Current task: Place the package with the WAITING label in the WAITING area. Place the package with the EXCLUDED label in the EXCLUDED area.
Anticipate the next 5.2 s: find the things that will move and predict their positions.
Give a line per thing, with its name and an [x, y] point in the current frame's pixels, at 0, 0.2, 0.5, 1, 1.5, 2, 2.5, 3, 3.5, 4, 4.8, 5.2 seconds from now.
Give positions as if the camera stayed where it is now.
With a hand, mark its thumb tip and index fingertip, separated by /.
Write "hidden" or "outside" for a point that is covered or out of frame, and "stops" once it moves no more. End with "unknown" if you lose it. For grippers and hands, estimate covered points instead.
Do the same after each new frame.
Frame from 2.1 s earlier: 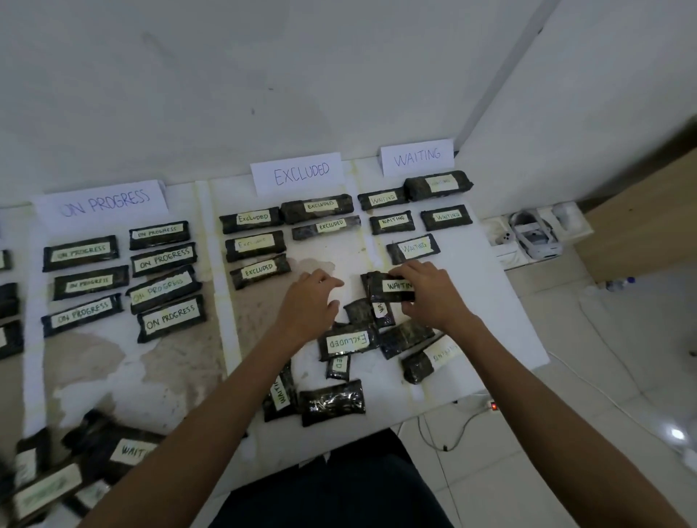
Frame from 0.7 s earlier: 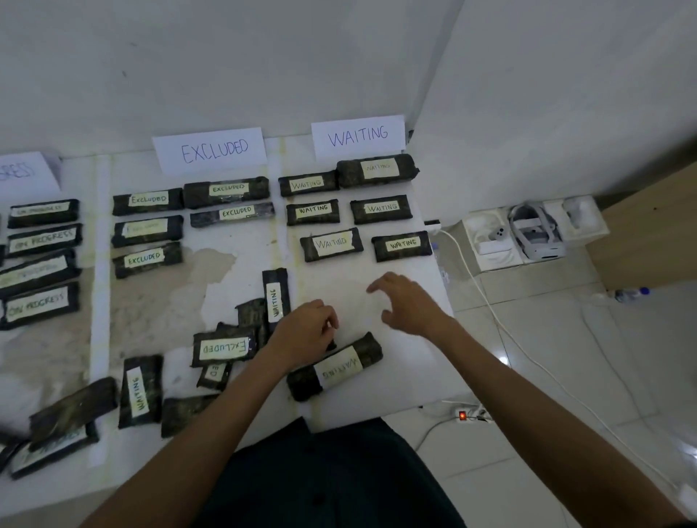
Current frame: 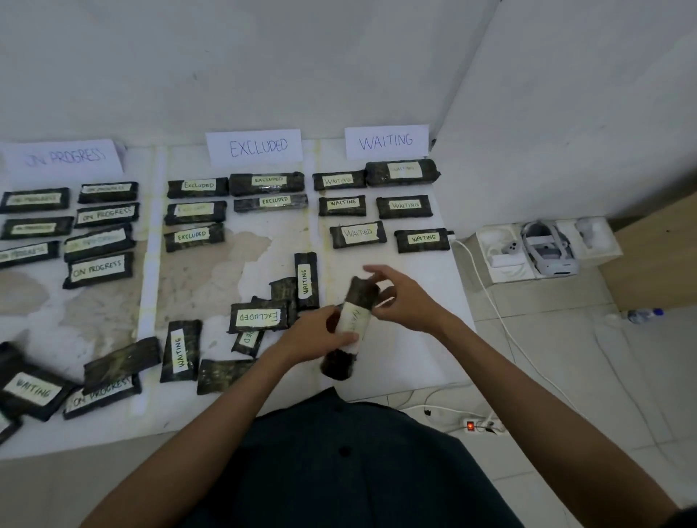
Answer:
thick black WAITING roll package: [351, 327] [336, 304] [368, 286] [417, 272] [421, 270] stops
slim black WAITING package: [306, 280] [306, 280] [306, 280] [306, 280] [304, 273] [344, 270] [356, 269] stops
glossy black EXCLUDED package: [323, 322] [323, 322] [323, 322] [323, 322] [323, 322] [323, 322] [323, 322] [330, 321] [330, 309] [293, 303] [256, 227] [257, 231]
left hand: [356, 333]/[349, 317] [347, 304]/[342, 301] [368, 296]/[367, 298] [333, 287]/[336, 273] [319, 284]/[289, 267] [339, 281]/[343, 252] [352, 280]/[358, 254] [334, 302]/[338, 288] [311, 320]/[323, 293] [290, 311]/[295, 301] [243, 241]/[243, 236] [239, 256]/[234, 236]
right hand: [371, 312]/[362, 271] [349, 320]/[349, 281] [392, 310]/[386, 276] [442, 277]/[426, 256] [396, 280]/[393, 251] [402, 282]/[393, 258] [406, 282]/[398, 258] [387, 286]/[381, 266] [352, 314]/[345, 307] [320, 291]/[333, 277] [275, 238]/[264, 220] [274, 248]/[265, 225]

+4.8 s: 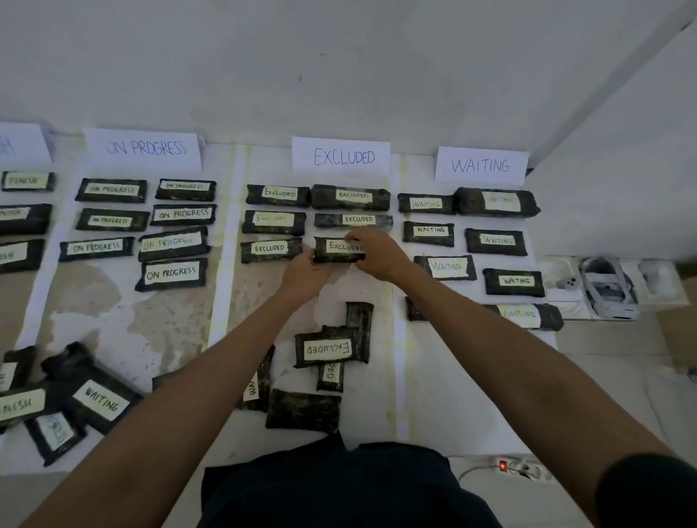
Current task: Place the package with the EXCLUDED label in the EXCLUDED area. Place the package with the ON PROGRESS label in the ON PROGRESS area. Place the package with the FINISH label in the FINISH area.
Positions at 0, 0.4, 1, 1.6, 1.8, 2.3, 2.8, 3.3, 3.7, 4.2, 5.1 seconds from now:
wide black EXCLUDED package: [327, 348] [327, 348] [316, 359] [277, 296] [273, 282] stops
small black ON PROGRESS package: [359, 327] [359, 327] [359, 327] [359, 327] [359, 327] [359, 323] [351, 311] [316, 328] [214, 323] [165, 314] [164, 312]
left hand: [330, 264]/[328, 257] [324, 280]/[317, 256] [298, 353]/[306, 319] [291, 302]/[279, 302] [280, 296]/[268, 278] [269, 296]/[279, 261] [314, 324]/[321, 311] [294, 308]/[298, 300] [193, 321]/[192, 312] [133, 329]/[136, 316] [145, 380]/[142, 347]
right hand: [359, 262]/[349, 240] [358, 275]/[351, 247] [325, 357]/[331, 345] [276, 316]/[285, 314] [268, 310]/[277, 304] [344, 324]/[370, 309] [353, 302]/[352, 289] [303, 314]/[316, 302] [213, 348]/[221, 305] [176, 330]/[172, 303] [189, 375]/[184, 358]

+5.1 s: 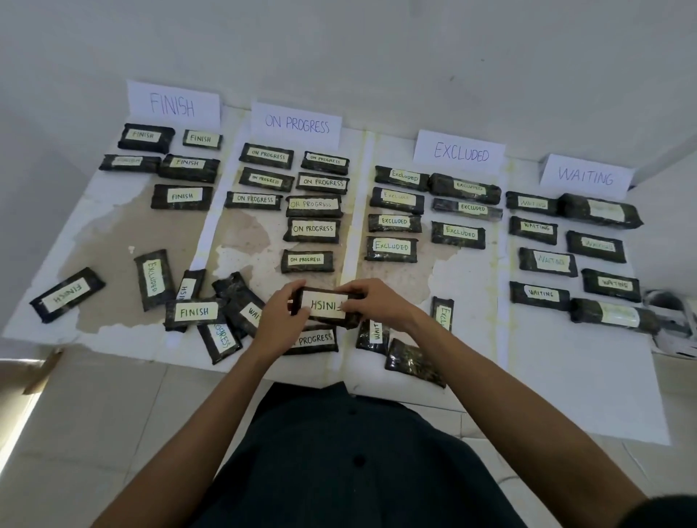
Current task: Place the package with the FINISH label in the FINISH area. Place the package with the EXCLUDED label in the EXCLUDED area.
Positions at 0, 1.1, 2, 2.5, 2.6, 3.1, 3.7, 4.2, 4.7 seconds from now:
wide black FINISH package: [326, 306] [233, 280] [173, 228] [165, 227] stops
black EXCLUDED package: [155, 279] [155, 279] [151, 274] [161, 265] [161, 258] [236, 225] [241, 221] [290, 234] [390, 257]
left hand: [306, 305]/[304, 278] [232, 299]/[232, 257] [154, 236]/[169, 209] [133, 235]/[143, 215] [131, 244]/[142, 224] [190, 234]/[206, 211] [205, 235]/[216, 207] [241, 233]/[251, 199] [336, 260]/[349, 234]
right hand: [342, 306]/[334, 294] [240, 278]/[254, 268] [142, 266]/[165, 245] [141, 274]/[167, 249] [140, 270]/[167, 245] [226, 238]/[234, 208] [233, 238]/[240, 207] [291, 252]/[291, 219] [398, 273]/[389, 245]

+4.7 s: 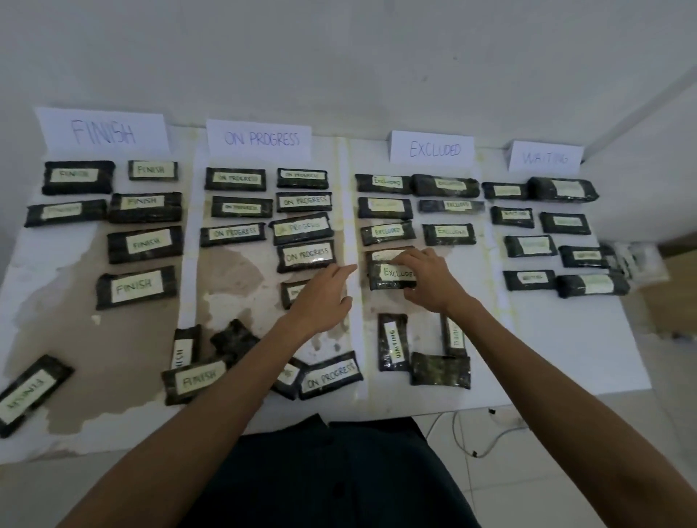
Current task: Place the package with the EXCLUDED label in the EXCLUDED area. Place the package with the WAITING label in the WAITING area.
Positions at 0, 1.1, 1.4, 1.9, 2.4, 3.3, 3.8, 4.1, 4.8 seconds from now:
black EXCLUDED package: [396, 274] [451, 268] stops
slim black EXCLUDED package: [453, 333] [453, 323] [454, 301] stops
glossy black WAITING package: [393, 342] [393, 342] [393, 342] [390, 343] [407, 318] [521, 320] [541, 309] [547, 311] [547, 311]
left hand: [349, 292]/[355, 260] [408, 326]/[401, 297] [383, 333]/[399, 297] [393, 363]/[392, 309] [404, 319]/[396, 297] [503, 318]/[500, 300] [534, 317]/[532, 295] [506, 334]/[510, 314] [451, 375]/[448, 345]
right hand: [409, 290]/[394, 263] [441, 328]/[456, 305] [455, 311]/[449, 290] [428, 329]/[422, 305] [423, 316]/[425, 307] [549, 334]/[539, 308] [562, 323]/[554, 297] [544, 331]/[538, 305] [465, 364]/[457, 353]

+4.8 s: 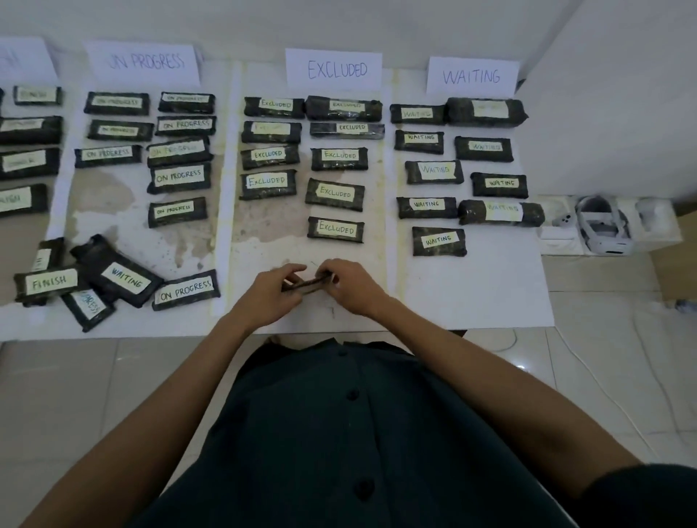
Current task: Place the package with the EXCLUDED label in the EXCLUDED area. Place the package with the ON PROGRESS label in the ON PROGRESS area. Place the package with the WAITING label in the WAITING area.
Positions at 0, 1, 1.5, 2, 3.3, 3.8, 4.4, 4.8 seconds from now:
shiny dark EXCLUDED package: [308, 283] [280, 269] [263, 223] [268, 226] stops
long black ON PROGRESS package: [184, 290] [184, 290] [184, 290] [184, 290] [105, 192] stops
large flat black WAITING package: [124, 278] [124, 278] [124, 278] [124, 278] [124, 278] [124, 278] [146, 263] [171, 260]
left hand: [301, 294]/[306, 266] [258, 257]/[270, 250] [240, 228]/[246, 219] [191, 258]/[202, 243] [64, 209]/[68, 177] [89, 268]/[113, 228] [100, 258]/[133, 235] [137, 292]/[155, 239]
right hand: [323, 286]/[319, 276] [296, 282]/[288, 243] [275, 236]/[275, 208] [231, 263]/[229, 238] [115, 203]/[112, 177] [118, 211]/[123, 187] [138, 258]/[162, 241] [177, 248]/[189, 230]

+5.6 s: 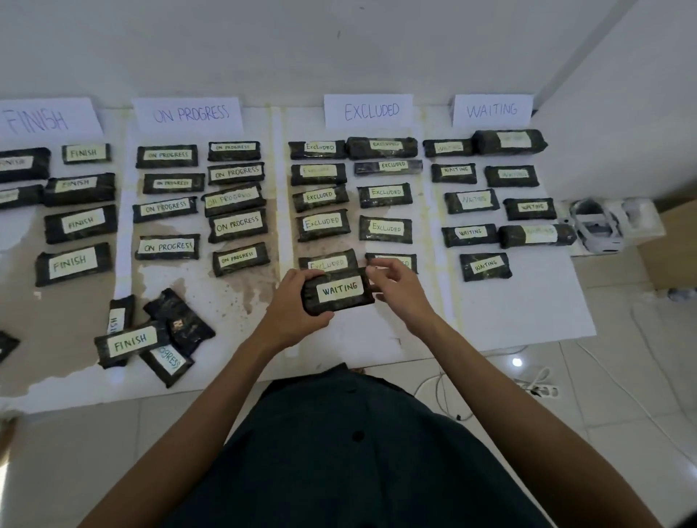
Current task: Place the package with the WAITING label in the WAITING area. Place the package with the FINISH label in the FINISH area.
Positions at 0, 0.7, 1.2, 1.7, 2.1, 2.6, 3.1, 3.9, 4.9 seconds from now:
large flat black WAITING package: [338, 291] [414, 278] [515, 264] [554, 265] [547, 266] [543, 267] [543, 267] hidden hidden
long black FINISH package: [132, 342] [132, 342] [132, 342] [132, 342] [132, 342] [132, 342] [132, 342] [126, 343] outside
left hand: [331, 312]/[322, 272] [409, 296]/[397, 260] [512, 282]/[498, 249] [549, 281]/[538, 250] [539, 285]/[528, 255] [482, 284]/[485, 268] [298, 315]/[302, 294] [97, 376]/[80, 342] outside
right hand: [368, 267]/[370, 265] [476, 294]/[476, 284] [538, 313]/[536, 298] [555, 322]/[546, 309] [552, 324]/[544, 310] [507, 302]/[502, 281] [339, 312]/[330, 290] [142, 354]/[131, 326] outside

